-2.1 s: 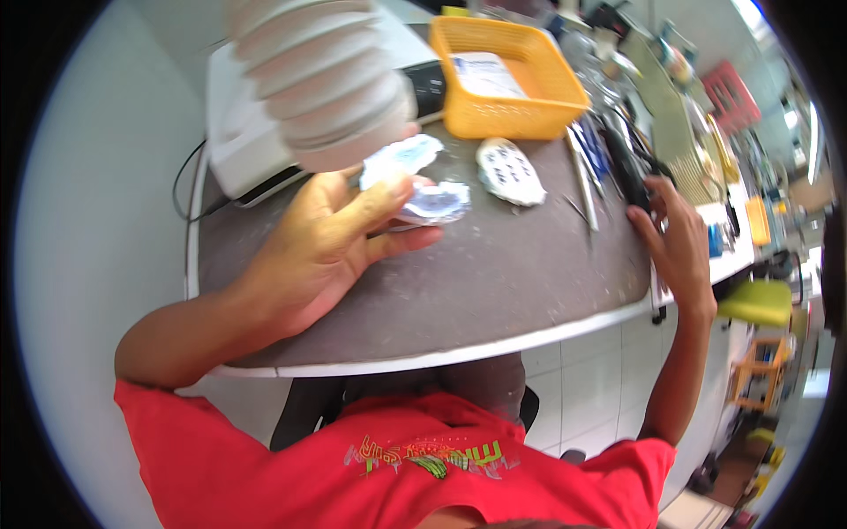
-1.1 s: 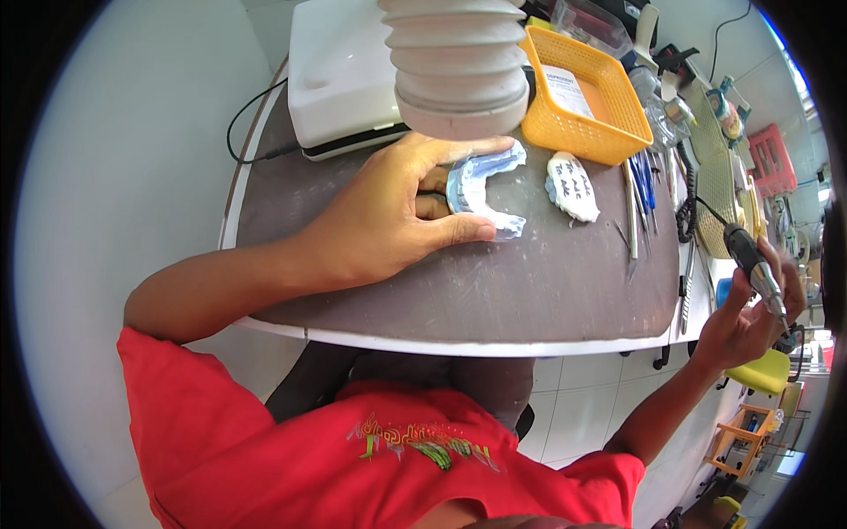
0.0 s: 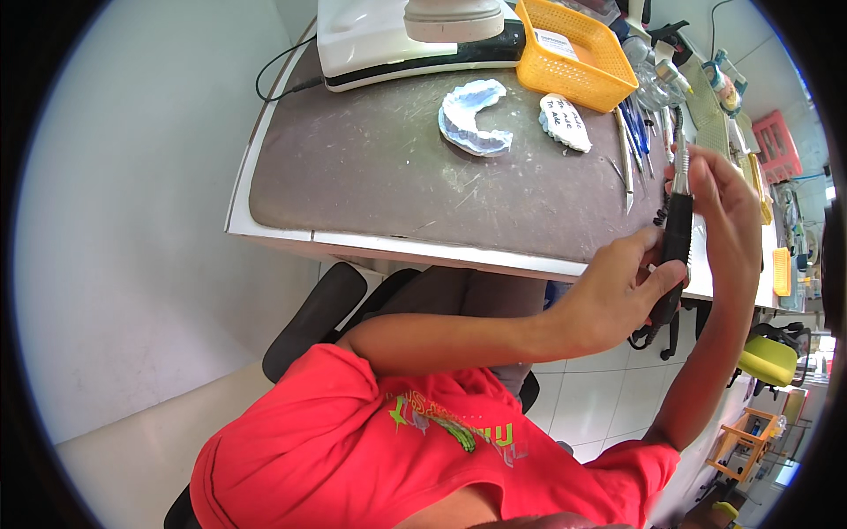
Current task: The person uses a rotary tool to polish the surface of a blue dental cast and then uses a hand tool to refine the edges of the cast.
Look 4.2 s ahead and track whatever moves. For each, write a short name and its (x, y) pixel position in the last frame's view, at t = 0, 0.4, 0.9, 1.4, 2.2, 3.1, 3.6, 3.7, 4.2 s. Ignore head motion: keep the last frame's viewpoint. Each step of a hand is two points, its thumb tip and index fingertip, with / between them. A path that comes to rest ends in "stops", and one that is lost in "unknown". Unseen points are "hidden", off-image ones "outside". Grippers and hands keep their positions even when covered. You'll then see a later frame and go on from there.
black and silver rotary handpiece: (676, 235) (653, 254) (627, 265) (631, 262) (630, 263) (627, 262) stops
small cutting disc on a mandrel: hidden hidden (651, 125) (650, 122) (648, 125) (633, 144) stops
left hand: (678, 269)/(676, 262) (658, 282)/(660, 272) (633, 300)/(636, 279) (630, 303)/(630, 281) (629, 302)/(630, 282) stops
right hand: (685, 158)/(677, 159) (644, 114)/(640, 127) (655, 135)/(651, 119) (650, 127)/(644, 105) (649, 127)/(643, 109) (641, 143)/(630, 137) (643, 140)/(626, 137) (641, 135)/(625, 132) (637, 139)/(629, 144)

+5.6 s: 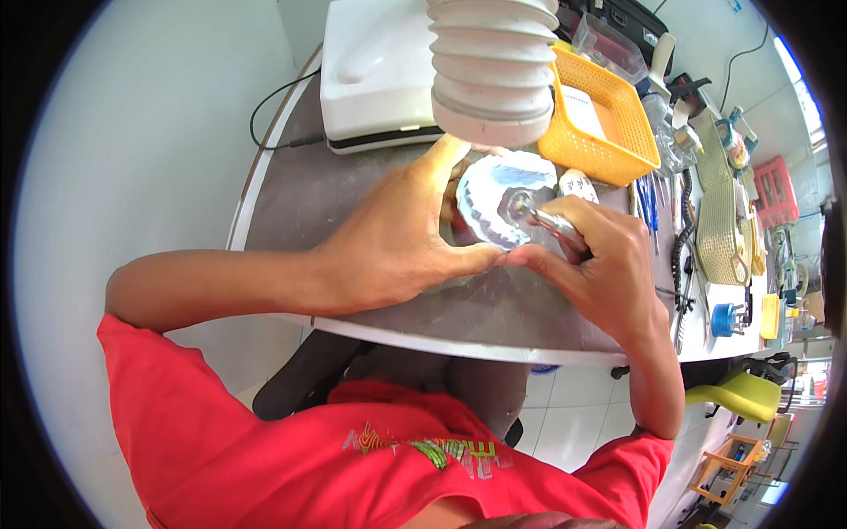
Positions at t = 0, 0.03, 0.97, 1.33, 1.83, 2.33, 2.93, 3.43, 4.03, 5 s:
blue horseshoe-shaped dental cast: (492, 197) (494, 193) (480, 205) stops
left hand: (503, 253)/(494, 159) (504, 247)/(494, 157) (491, 222)/(484, 171) (491, 232)/(471, 167) (490, 234)/(467, 165) (492, 235)/(469, 167) (493, 233)/(474, 165) stops
right hand: (519, 250)/(555, 232) (519, 247)/(554, 231) (508, 246)/(575, 236) stops

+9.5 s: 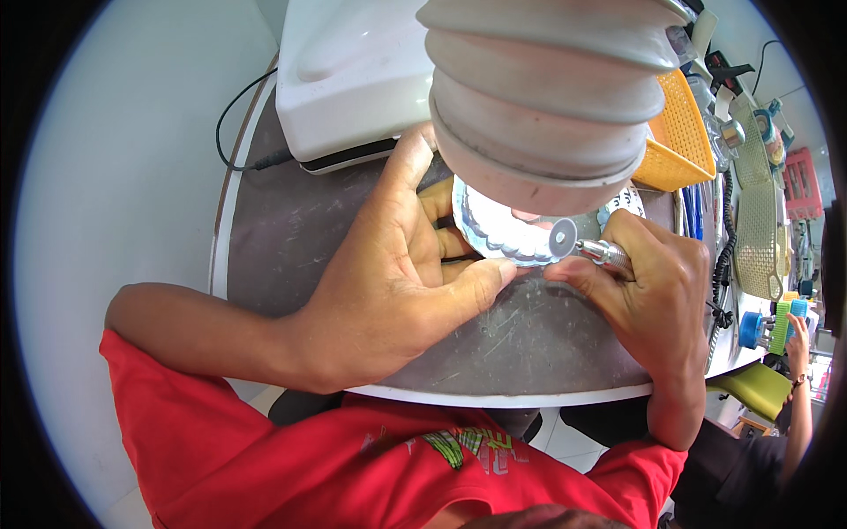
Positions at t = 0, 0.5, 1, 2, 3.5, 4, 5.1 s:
blue horseshoe-shaped dental cast: (502, 231) (501, 229) (503, 235) (524, 227) stops
black and silver rotary handpiece: (605, 253) (617, 263) (627, 269) (619, 256) stops
small cutting disc on a mandrel: (562, 238) (577, 250) (591, 258) (580, 234) (583, 239) (581, 241) (579, 245)
left hand: (510, 260)/(502, 162) (504, 264)/(501, 155) (502, 274)/(506, 153) (517, 239)/(516, 173) (523, 249)/(512, 170) (524, 248)/(512, 165) (514, 250)/(515, 179)

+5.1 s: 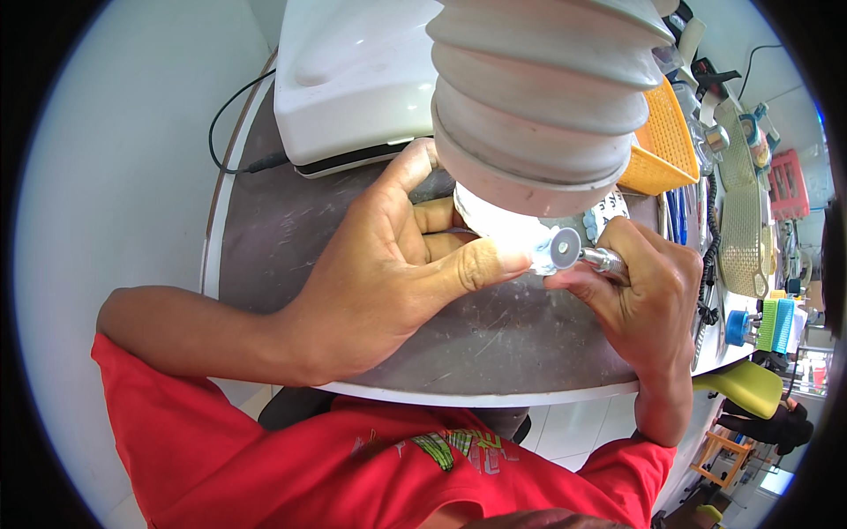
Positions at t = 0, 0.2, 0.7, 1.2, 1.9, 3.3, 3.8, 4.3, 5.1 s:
small cutting disc on a mandrel: (565, 247) (564, 247) (574, 238) (565, 243) (559, 244) (579, 243) stops
left hand: (503, 252)/(503, 184) (503, 251)/(500, 186) (504, 249)/(506, 168) (507, 261)/(506, 162) (500, 260)/(512, 157) (523, 260)/(505, 166) (510, 252)/(509, 174) (515, 251)/(510, 172) (493, 249)/(488, 157)

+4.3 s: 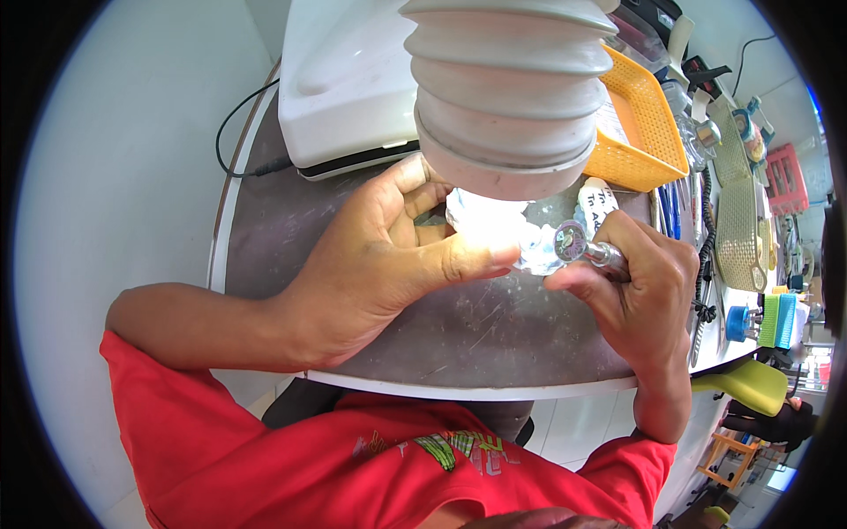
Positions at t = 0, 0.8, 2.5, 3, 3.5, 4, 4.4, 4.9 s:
blue horseshoe-shaped dental cast: (502, 231) (493, 232) (496, 202) (496, 202) (496, 202) (496, 202) (496, 202) (496, 214)
black and silver rotary handpiece: (606, 257) (602, 255) (759, 343) (717, 346) (722, 324) (708, 305) (695, 259) (706, 206)
small cutting disc on a mandrel: (569, 241) (568, 242) hidden (793, 274) hidden hidden hidden hidden
slim metal carving knife: hidden hidden (659, 253) (659, 253) hidden hidden hidden (666, 231)
left hand: (502, 242)/(499, 171) (483, 244)/(479, 158) (528, 382)/(601, 328) (684, 387)/(704, 345) (707, 339)/(700, 270) (739, 207)/(740, 190) (710, 246)/(723, 236) (456, 251)/(509, 202)
right hand: (534, 289)/(610, 265) (537, 277)/(606, 260) (796, 349)/(781, 313) (729, 375)/(723, 326) (728, 329)/(732, 290) (707, 319)/(712, 289) (694, 266)/(701, 247) (669, 248)/(669, 228)

